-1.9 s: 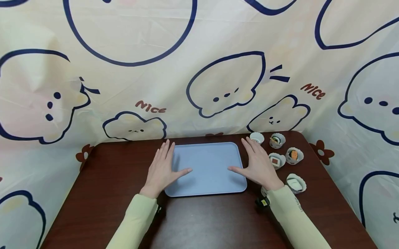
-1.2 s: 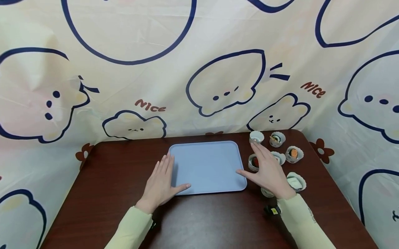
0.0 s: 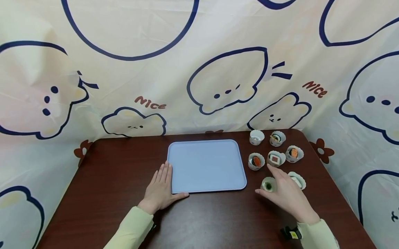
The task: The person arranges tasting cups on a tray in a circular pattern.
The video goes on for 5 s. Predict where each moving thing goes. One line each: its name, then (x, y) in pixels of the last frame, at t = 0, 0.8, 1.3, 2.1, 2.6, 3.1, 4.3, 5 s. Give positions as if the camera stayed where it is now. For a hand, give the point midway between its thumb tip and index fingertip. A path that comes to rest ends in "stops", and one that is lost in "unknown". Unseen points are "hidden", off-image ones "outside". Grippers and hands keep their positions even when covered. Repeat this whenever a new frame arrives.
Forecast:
white cup with green wasabi: (269, 186) (270, 186) (269, 184) (267, 182) (265, 179) (259, 174) (237, 166) (228, 162)
right hand: (258, 177) (262, 185) (263, 183) (262, 182) (260, 179) (254, 173) (232, 166) (223, 163)

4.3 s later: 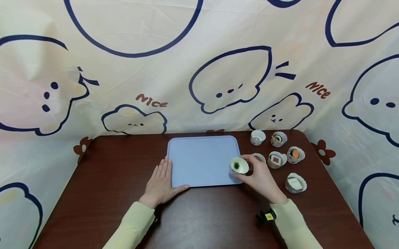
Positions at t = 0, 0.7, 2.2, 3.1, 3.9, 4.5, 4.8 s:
white cup with green wasabi: (239, 166) (229, 162) (216, 145) (211, 141) (207, 140) stops
right hand: (233, 166) (224, 163) (211, 146) (207, 142) (202, 140) stops

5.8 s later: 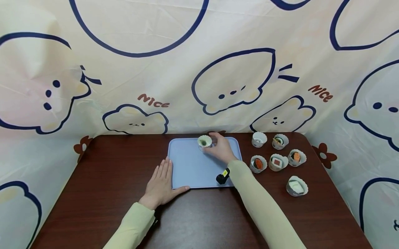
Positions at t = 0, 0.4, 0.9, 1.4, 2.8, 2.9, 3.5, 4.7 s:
right hand: (202, 142) (205, 141) (207, 139) (210, 137) (232, 140) (233, 141) (241, 148) (251, 156)

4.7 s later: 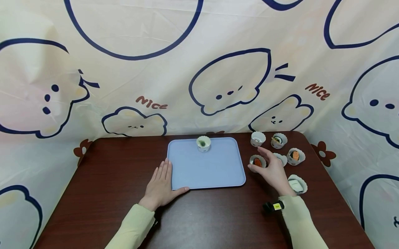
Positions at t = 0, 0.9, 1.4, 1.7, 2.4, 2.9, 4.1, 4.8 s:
cup with red roe sushi: (257, 163) (255, 164) (255, 164) (255, 165) (253, 162) (251, 157) (230, 154) (221, 154)
right hand: (250, 156) (251, 162) (251, 163) (251, 163) (249, 161) (245, 157) (225, 153) (215, 153)

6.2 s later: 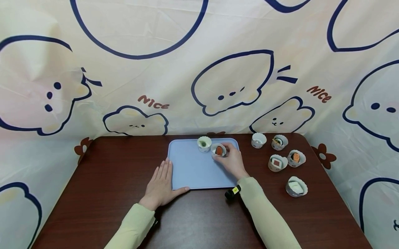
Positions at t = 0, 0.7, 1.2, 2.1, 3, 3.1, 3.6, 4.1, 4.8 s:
right hand: (213, 150) (213, 151) (213, 151) (214, 149) (215, 150) (216, 150) (221, 150) (228, 152) (239, 155)

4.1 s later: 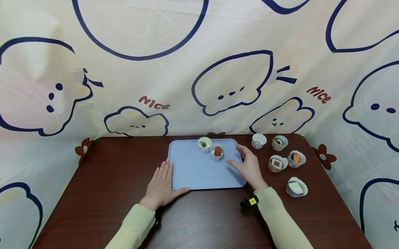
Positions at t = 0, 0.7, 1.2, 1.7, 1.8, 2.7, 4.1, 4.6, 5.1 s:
cup with white sushi: (297, 187) (297, 187) (297, 187) (297, 187) (297, 187) (297, 187) (296, 187) (294, 187) (290, 184)
right hand: (228, 152) (240, 155) (249, 157) (260, 159) (263, 160) (280, 167) (290, 184) (290, 186) (285, 183)

